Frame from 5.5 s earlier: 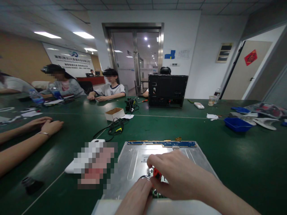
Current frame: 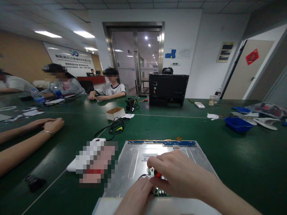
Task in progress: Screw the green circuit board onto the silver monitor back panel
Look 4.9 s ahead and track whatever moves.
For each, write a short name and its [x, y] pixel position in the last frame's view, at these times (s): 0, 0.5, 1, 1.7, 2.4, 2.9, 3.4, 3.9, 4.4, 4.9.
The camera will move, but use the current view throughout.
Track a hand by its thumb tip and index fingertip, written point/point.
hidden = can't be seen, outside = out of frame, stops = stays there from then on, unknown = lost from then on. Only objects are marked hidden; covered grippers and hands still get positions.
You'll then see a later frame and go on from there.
orange and black screwdriver: [157, 174] [161, 168] [171, 154] [190, 144] [188, 148] [188, 149] [188, 151] [197, 148] [200, 171] [200, 172]
small screw: hidden hidden [151, 157] [156, 154] hidden hidden hidden hidden hidden hidden
right hand: [153, 180]/[153, 172] [157, 175]/[155, 168] [168, 160]/[172, 154] [193, 147]/[190, 147] [191, 150]/[186, 149] [190, 152]/[185, 150] [189, 154]/[184, 151] [201, 143]/[202, 139] [201, 168]/[199, 151] [201, 174]/[199, 155]

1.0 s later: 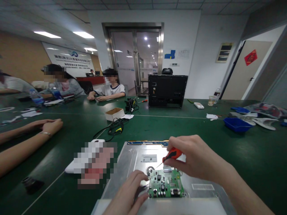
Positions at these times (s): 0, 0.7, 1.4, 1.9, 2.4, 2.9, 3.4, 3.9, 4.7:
orange and black screwdriver: [170, 156] [190, 145] [188, 149] [187, 150] [187, 153] [197, 149] [200, 173] stops
small screw: [150, 159] [156, 155] hidden hidden hidden hidden hidden hidden hidden
left hand: [144, 194]/[150, 185] [150, 157]/[153, 161] [185, 197]/[183, 196] [177, 190]/[182, 192] [180, 189]/[182, 195] [179, 190]/[184, 195] [178, 193]/[184, 193] [178, 191]/[184, 193] [178, 190]/[183, 193]
right hand: [167, 162]/[171, 155] [193, 148]/[190, 148] [190, 152]/[186, 150] [190, 153]/[185, 151] [189, 156]/[184, 152] [201, 145]/[202, 140] [200, 170]/[199, 152] [201, 176]/[198, 156] [200, 173]/[197, 156]

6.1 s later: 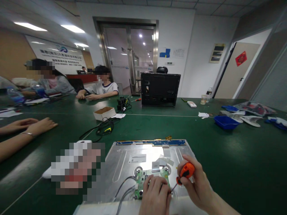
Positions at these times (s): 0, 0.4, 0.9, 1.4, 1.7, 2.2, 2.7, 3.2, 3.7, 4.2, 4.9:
orange and black screwdriver: [182, 176] [180, 177] [180, 175] [178, 176] [178, 174] [178, 175] [177, 177] [176, 176] [176, 179] [177, 176] [178, 173]
right hand: [185, 179]/[183, 157] [180, 184]/[182, 164] [181, 180]/[184, 160] [179, 180]/[178, 163] [178, 176]/[177, 161] [180, 179]/[177, 165] [182, 182]/[178, 163] [181, 181]/[178, 166] [179, 185]/[177, 168] [178, 182]/[178, 165] [181, 181]/[179, 158]

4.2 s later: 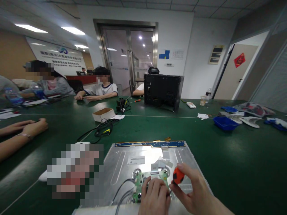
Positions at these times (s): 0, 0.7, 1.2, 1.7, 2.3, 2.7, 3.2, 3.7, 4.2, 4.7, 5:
right hand: [178, 185]/[177, 166] [180, 183]/[178, 159] [180, 185]/[180, 162] [180, 185]/[180, 161] [178, 183]/[178, 163] [177, 182]/[179, 161] [180, 185]/[181, 162] [179, 184]/[181, 170] [179, 183]/[178, 167] stops

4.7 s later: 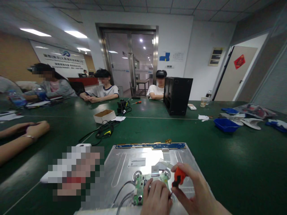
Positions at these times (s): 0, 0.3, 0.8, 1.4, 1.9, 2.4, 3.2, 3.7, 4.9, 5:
left hand: [164, 193]/[169, 195] [165, 192]/[169, 195] [164, 194]/[169, 195] [166, 190]/[168, 195] [165, 193]/[168, 197] [165, 194]/[169, 197] [163, 200]/[170, 197] [164, 194]/[170, 194] [165, 192]/[169, 194] [165, 192]/[169, 193]
right hand: [179, 185]/[178, 167] [179, 185]/[179, 168] [179, 183]/[177, 164] [181, 184]/[179, 163] [180, 185]/[180, 162] [179, 186]/[179, 163] [179, 182]/[180, 158] [178, 186]/[177, 165] [177, 186]/[178, 161] [178, 186]/[178, 161]

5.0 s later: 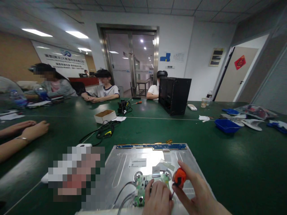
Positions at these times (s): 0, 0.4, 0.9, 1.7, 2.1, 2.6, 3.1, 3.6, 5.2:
orange and black screwdriver: [178, 180] [178, 180] [179, 179] [180, 181] [179, 179] [180, 180] [179, 179] [186, 176] [195, 190]
silver monitor back panel: [152, 178] [152, 178] [152, 178] [152, 178] [152, 178] [152, 178] [152, 178] [152, 178] [156, 182]
left hand: [166, 193]/[170, 194] [166, 192]/[169, 194] [165, 193]/[169, 195] [167, 190]/[170, 193] [167, 192]/[170, 194] [167, 192]/[170, 195] [165, 193]/[170, 195] [167, 199]/[170, 197] unknown
right hand: [179, 187]/[180, 162] [179, 187]/[180, 162] [179, 187]/[180, 159] [180, 188]/[182, 161] [178, 187]/[181, 159] [180, 189]/[183, 160] [179, 188]/[181, 160] [185, 182]/[191, 156] [198, 194]/[189, 186]

